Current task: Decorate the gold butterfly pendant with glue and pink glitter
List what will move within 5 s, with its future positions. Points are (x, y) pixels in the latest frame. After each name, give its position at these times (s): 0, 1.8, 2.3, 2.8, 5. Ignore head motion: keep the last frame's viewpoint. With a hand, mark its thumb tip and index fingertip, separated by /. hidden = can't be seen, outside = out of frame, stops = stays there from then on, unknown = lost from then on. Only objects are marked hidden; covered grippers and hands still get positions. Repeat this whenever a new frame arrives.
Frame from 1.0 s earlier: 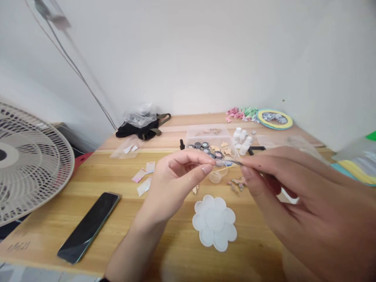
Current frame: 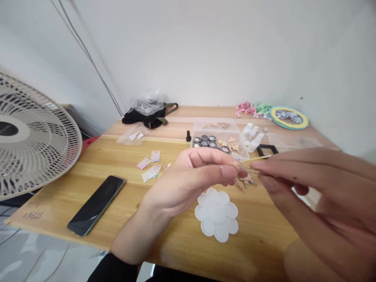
black metal tweezers: (264, 175) hidden hidden (284, 164) (281, 178)
left hand: (247, 168)/(241, 168) (251, 178)/(246, 175) (254, 183)/(251, 177) (251, 187)/(254, 161) (243, 178)/(275, 156)

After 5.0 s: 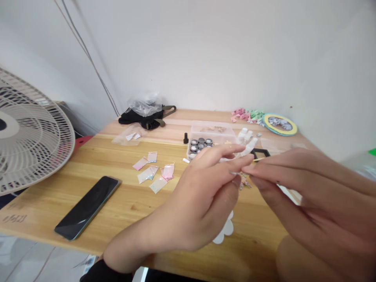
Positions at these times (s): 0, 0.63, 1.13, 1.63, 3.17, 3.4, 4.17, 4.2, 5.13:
black metal tweezers: (271, 179) (271, 176) (275, 173) (278, 172) hidden (359, 177) (310, 163) (319, 166) (293, 165)
left hand: (239, 178)/(266, 159) (227, 171)/(272, 161) (215, 143)/(278, 162) (214, 142)/(276, 165) (201, 132)/(257, 150) (199, 130)/(254, 148) (202, 131)/(258, 149) (201, 130)/(258, 149) (190, 126)/(235, 134)
right hand: (266, 174)/(249, 181) (284, 173)/(267, 175) (271, 174)/(261, 169) (282, 178)/(269, 176) unknown

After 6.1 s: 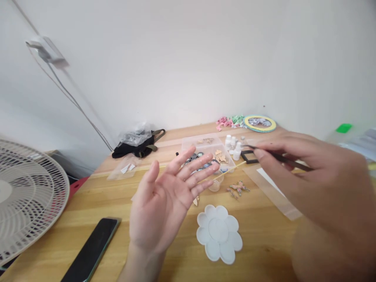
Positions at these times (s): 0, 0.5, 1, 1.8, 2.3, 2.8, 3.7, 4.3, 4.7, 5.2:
black metal tweezers: (281, 157) (252, 170) hidden (216, 185) (216, 185) (211, 189) (219, 173) (208, 191) (250, 235) (250, 274)
left hand: (159, 153)/(197, 148) (160, 151)/(199, 146) (155, 145)/(181, 139) (210, 167)/(212, 173) (203, 167)/(202, 172) (217, 179)/(217, 181) (194, 162)/(188, 167) (203, 164)/(202, 166) (213, 203)/(217, 197) (206, 229)/(213, 230)
right hand: (260, 150)/(251, 151) (242, 168)/(234, 173) (250, 209)/(252, 227) (222, 171)/(212, 172) (228, 173)/(220, 177) (221, 174)/(211, 176) (225, 138)/(206, 146) (209, 148)/(193, 153) (225, 174)/(211, 179) (228, 227)/(219, 212)

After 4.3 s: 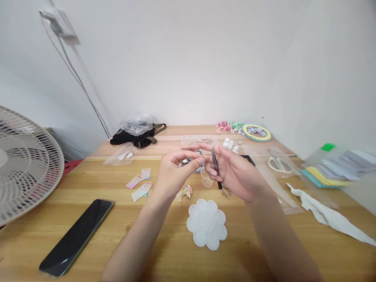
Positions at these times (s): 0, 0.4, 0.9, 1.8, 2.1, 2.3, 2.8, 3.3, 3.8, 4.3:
black metal tweezers: (216, 168) (240, 210) (234, 245) (234, 226) (243, 209) (246, 204) (246, 207) (232, 212) stops
left hand: (204, 158)/(203, 160) (207, 194)/(212, 189) (197, 217)/(203, 219) (215, 213)/(214, 212) (215, 198)/(213, 202) (211, 190)/(207, 197) (202, 184)/(207, 193) (208, 190)/(211, 195) (213, 201)/(212, 200) (213, 198)/(214, 198)
right hand: (212, 144)/(196, 147) (222, 170)/(208, 173) (217, 216)/(210, 205) (217, 221)/(209, 196) (228, 207)/(222, 203) (239, 203)/(236, 204) (243, 200)/(240, 198) (204, 199)/(201, 195) (208, 205)/(208, 206) (205, 208)/(203, 207)

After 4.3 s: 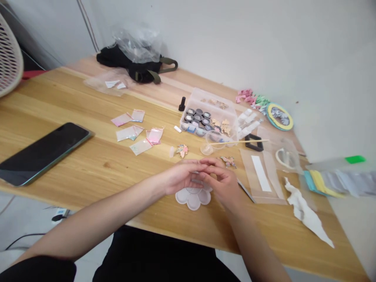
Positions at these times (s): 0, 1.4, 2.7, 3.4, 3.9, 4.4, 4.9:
left hand: (212, 167)/(212, 167) (197, 146)/(203, 166) (192, 138)/(218, 163) (190, 137)/(220, 167) (179, 131)/(216, 152) (183, 133)/(216, 152) (190, 136)/(211, 151)
right hand: (198, 173)/(196, 171) (216, 170)/(214, 173) (201, 177)/(203, 152) (220, 170)/(210, 155) (221, 172)/(215, 155) (248, 167)/(228, 158) (256, 155)/(222, 156)

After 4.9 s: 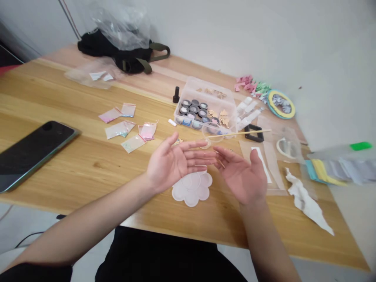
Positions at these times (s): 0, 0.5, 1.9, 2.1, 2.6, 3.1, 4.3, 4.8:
left hand: (182, 130)/(207, 145) (208, 164)/(209, 158) (209, 164)/(210, 152) (211, 162)/(212, 154) (209, 157)/(211, 154) (208, 153)/(213, 155) (207, 156)/(208, 151) (206, 155)/(208, 153)
right hand: (256, 148)/(219, 150) (243, 148)/(200, 162) (251, 152)/(205, 165) (249, 150)/(205, 162) (249, 150)/(203, 160) (248, 149)/(203, 160) (268, 156)/(210, 149) (268, 156)/(210, 149)

